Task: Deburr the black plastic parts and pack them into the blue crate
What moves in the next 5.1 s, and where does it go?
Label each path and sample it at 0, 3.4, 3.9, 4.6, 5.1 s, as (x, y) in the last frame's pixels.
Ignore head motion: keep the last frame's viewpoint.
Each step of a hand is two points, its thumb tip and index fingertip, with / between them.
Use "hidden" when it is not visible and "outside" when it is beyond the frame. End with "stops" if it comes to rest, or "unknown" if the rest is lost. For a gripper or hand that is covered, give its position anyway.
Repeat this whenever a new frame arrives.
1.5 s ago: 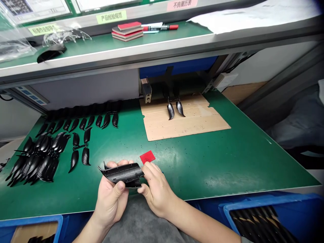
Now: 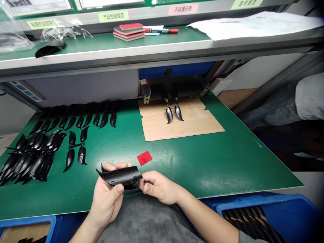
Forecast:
pair of curved black plastic parts: (120, 177) outside hidden hidden hidden
sprue with four black plastic parts: (173, 107) (173, 107) (175, 113) (130, 153) (111, 168)
left hand: (121, 183)/(114, 171) outside unknown

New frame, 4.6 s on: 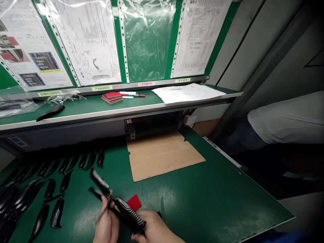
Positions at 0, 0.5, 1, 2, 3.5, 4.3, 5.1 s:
red sanding pad: (134, 202) (130, 209) (133, 205) (119, 235) (129, 213) hidden (123, 218)
sprue with four black plastic parts: (114, 200) (84, 234) (82, 239) (83, 239) (94, 239) outside (103, 203)
left hand: (105, 196)/(111, 189) (98, 218)/(112, 209) (99, 225)/(111, 225) (110, 235)/outside (110, 224)/(116, 241) (118, 230)/(119, 200) (96, 199)/(94, 213)
right hand: (135, 236)/(133, 227) (132, 220)/(127, 204) (134, 201)/(126, 196) (125, 238)/(111, 232) (128, 210)/(122, 211) (122, 233)/(124, 224) (126, 191)/(126, 183)

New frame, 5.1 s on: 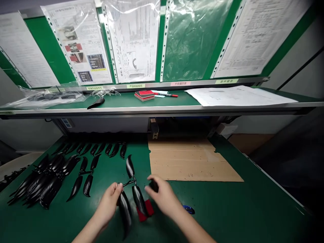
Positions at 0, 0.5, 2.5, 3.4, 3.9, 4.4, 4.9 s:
blue utility knife: (187, 209) (187, 209) (187, 209) (162, 198) (172, 201) (175, 212) (151, 230)
sprue with four black plastic parts: (131, 189) (108, 186) hidden hidden hidden hidden hidden
pair of long curved black plastic parts: hidden hidden (122, 205) (135, 222) (133, 241) outside (133, 238)
left hand: (123, 183)/(120, 195) (104, 188)/(98, 201) (121, 200)/(122, 201) (136, 212)/(142, 227) (140, 228)/outside (141, 238)/outside (137, 226)/(142, 231)
right hand: (149, 186)/(148, 178) (131, 210)/(129, 198) unknown

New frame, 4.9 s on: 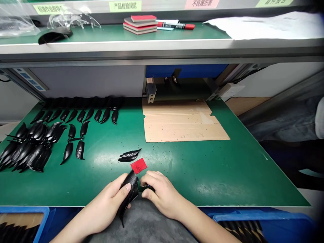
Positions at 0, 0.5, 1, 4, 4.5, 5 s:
blue utility knife: (147, 188) (171, 175) (169, 178) hidden hidden (130, 199)
pair of curved black plastic parts: (130, 155) (130, 155) (130, 155) hidden (133, 157) (118, 165)
right hand: (144, 193)/(144, 190) (135, 196)/(144, 183) (132, 198)/(144, 191) unknown

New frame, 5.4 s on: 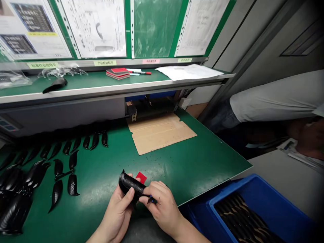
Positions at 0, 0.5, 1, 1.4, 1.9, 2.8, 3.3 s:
blue utility knife: (151, 199) (168, 167) (162, 165) (157, 172) (149, 184) (162, 170) (159, 170)
pair of curved black plastic parts: (132, 186) (130, 187) (130, 186) (128, 185) (126, 187) (125, 179) (126, 180)
left hand: (130, 185)/(130, 173) (130, 190)/(123, 179) (131, 188)/(125, 181) (125, 187)/(118, 178) (124, 189)/(117, 179) (123, 178)/(117, 169) (125, 179)/(118, 172)
right hand: (142, 197)/(145, 199) (147, 190)/(144, 177) (140, 190)/(147, 186) (147, 183)/(141, 180) (151, 185)/(152, 193) (134, 187)/(140, 186) (134, 191)/(142, 190)

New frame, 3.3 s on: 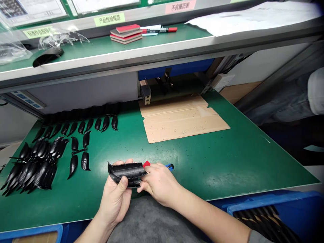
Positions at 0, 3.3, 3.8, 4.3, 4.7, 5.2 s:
blue utility knife: (169, 167) (148, 145) (172, 109) (157, 181) (173, 163) (173, 163)
red sanding pad: (146, 164) (146, 164) (146, 164) (146, 164) (145, 171) (145, 161)
sprue with four black plastic parts: (165, 80) hidden (173, 92) (137, 145) (88, 179) (62, 215)
right hand: (135, 186)/(145, 185) (144, 145)/(149, 144) (171, 90)/(170, 93) (144, 182)/(148, 178) (151, 176)/(145, 161) (153, 159)/(142, 157)

